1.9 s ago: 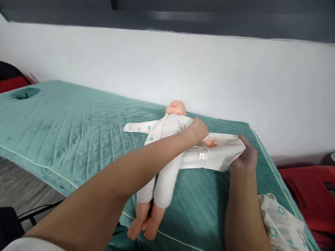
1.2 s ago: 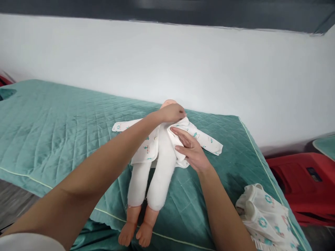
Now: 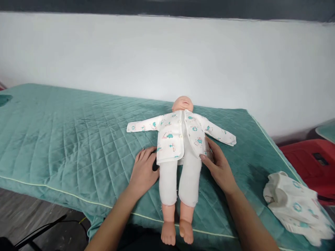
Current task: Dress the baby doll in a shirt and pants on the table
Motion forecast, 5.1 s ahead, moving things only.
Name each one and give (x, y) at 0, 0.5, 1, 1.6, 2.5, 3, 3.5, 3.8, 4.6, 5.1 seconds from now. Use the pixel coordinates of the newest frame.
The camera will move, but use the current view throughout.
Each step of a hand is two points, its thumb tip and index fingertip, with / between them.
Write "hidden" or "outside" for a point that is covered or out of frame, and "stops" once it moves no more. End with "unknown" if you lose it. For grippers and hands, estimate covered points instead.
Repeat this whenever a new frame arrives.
baby doll: (182, 150) (182, 150) (182, 150) (182, 150) (183, 135) (180, 131) stops
white printed baby shirt: (181, 136) (184, 136) (183, 136) (182, 136) (184, 126) (181, 123) (181, 122) (181, 122) (200, 128) (202, 129)
left hand: (157, 164)/(161, 155) (158, 162)/(162, 161) (150, 164)/(157, 159) (150, 161)/(155, 158) (169, 117)/(172, 118) (148, 112)/(149, 112) (154, 121)/(150, 115) (173, 145)/(175, 132) (145, 129)/(145, 133) (148, 132)/(146, 146)
right hand: (201, 154)/(205, 138) (210, 164)/(211, 155) (205, 160)/(204, 143) (217, 148)/(214, 142) (205, 117)/(197, 116) (219, 118)/(215, 120) (203, 140)/(214, 127) (194, 148)/(194, 140) (224, 144)/(223, 143) (212, 147)/(212, 150)

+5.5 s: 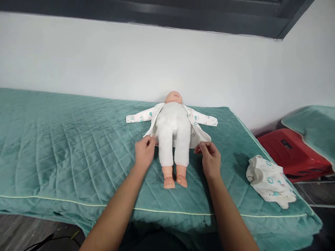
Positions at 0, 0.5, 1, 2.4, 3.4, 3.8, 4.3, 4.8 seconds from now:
white printed baby pants: (269, 181) (269, 181) (261, 170) (125, 150) hidden hidden (173, 163) (155, 156)
left hand: (154, 136)/(155, 145) (158, 138)/(155, 147) (158, 139)/(155, 150) (134, 65)/(153, 105) unknown
right hand: (200, 142)/(200, 146) (192, 146)/(188, 145) (253, 172)/(268, 164) (126, 128)/(121, 125) unknown

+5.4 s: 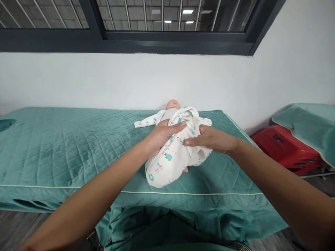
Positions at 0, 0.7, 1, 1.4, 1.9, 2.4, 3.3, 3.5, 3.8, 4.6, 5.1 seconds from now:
white printed baby pants: (174, 150) (174, 172) (175, 177) (176, 176) (172, 156) (173, 150) (169, 147) (170, 147) (168, 147) stops
left hand: (190, 122)/(194, 125) (184, 156)/(186, 155) (181, 162)/(182, 161) (191, 161)/(189, 160) (184, 142)/(188, 137) (181, 133)/(184, 129) (171, 130)/(169, 130) (173, 137)/(170, 135) (170, 130)/(169, 131) (171, 133)/(168, 130) (167, 130)/(166, 127)
right hand: (186, 136)/(180, 137) (187, 153)/(184, 154) (186, 159)/(186, 164) (192, 157)/(192, 162) (194, 140)/(192, 139) (191, 131)/(192, 133) (170, 128)/(172, 131) (177, 122)/(179, 127) (174, 124)/(177, 128) (171, 130)/(172, 131) (169, 134)/(167, 133)

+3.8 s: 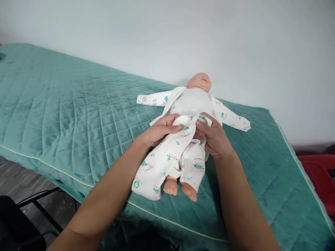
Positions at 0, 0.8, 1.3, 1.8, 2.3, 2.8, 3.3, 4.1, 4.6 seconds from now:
white printed baby pants: (173, 153) (173, 157) (172, 155) (178, 153) (176, 153) (185, 157) (185, 158) (181, 159) (182, 159)
left hand: (185, 127)/(183, 125) (185, 131)/(181, 122) (180, 123)/(180, 118) (182, 142)/(182, 136) (178, 126)/(180, 125) (185, 147)/(184, 132) (172, 137)/(174, 130) (176, 135)/(178, 130) (176, 131)/(178, 129)
right hand: (196, 118)/(198, 126) (187, 130)/(188, 129) (181, 133)/(178, 128) (193, 121)/(190, 120) (180, 149)/(173, 137) (189, 131)/(182, 124) (183, 130)/(175, 128) (178, 138)/(175, 130) (180, 134)/(174, 128)

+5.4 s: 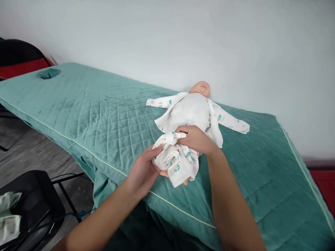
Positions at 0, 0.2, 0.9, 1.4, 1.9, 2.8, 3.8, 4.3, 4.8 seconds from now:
white printed baby pants: (175, 158) (176, 163) (174, 167) (175, 167) (170, 161) (169, 162) (171, 147) (173, 142) (172, 144)
left hand: (164, 145)/(170, 144) (162, 155)/(166, 150) (156, 164)/(158, 166) (157, 161)/(158, 162) (157, 136)/(155, 139) (149, 156)/(155, 154) (162, 123)/(161, 129) (168, 118)/(167, 121) (168, 116)/(165, 122)
right hand: (175, 140)/(175, 140) (175, 145)/(175, 145) (178, 147)/(179, 150) (174, 148)/(180, 149) (172, 147)/(178, 149) (172, 148)/(179, 146) (183, 133)/(180, 128) (188, 127)/(187, 122) (178, 127)/(181, 122)

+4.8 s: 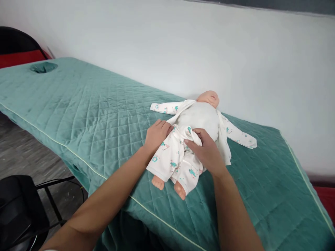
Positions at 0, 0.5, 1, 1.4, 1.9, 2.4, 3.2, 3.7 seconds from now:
white printed baby shirt: (224, 131) (224, 131) (222, 120) (226, 125) stops
white printed baby pants: (177, 158) (178, 158) (181, 161) (181, 161) (181, 161) (178, 165) (182, 155) (187, 150)
left hand: (173, 125)/(169, 130) (163, 119)/(163, 121) (176, 117)/(176, 118) (176, 108)/(170, 113) (184, 125)/(183, 122) (178, 149)/(178, 147) (186, 122)/(179, 124) (181, 118)/(176, 119)
right hand: (186, 140)/(188, 134) (186, 144)/(188, 144) (221, 128)/(221, 126) (223, 132)/(223, 134) (209, 136)/(209, 139) (186, 155)/(189, 153) (209, 135)/(206, 143) (228, 132)/(225, 135)

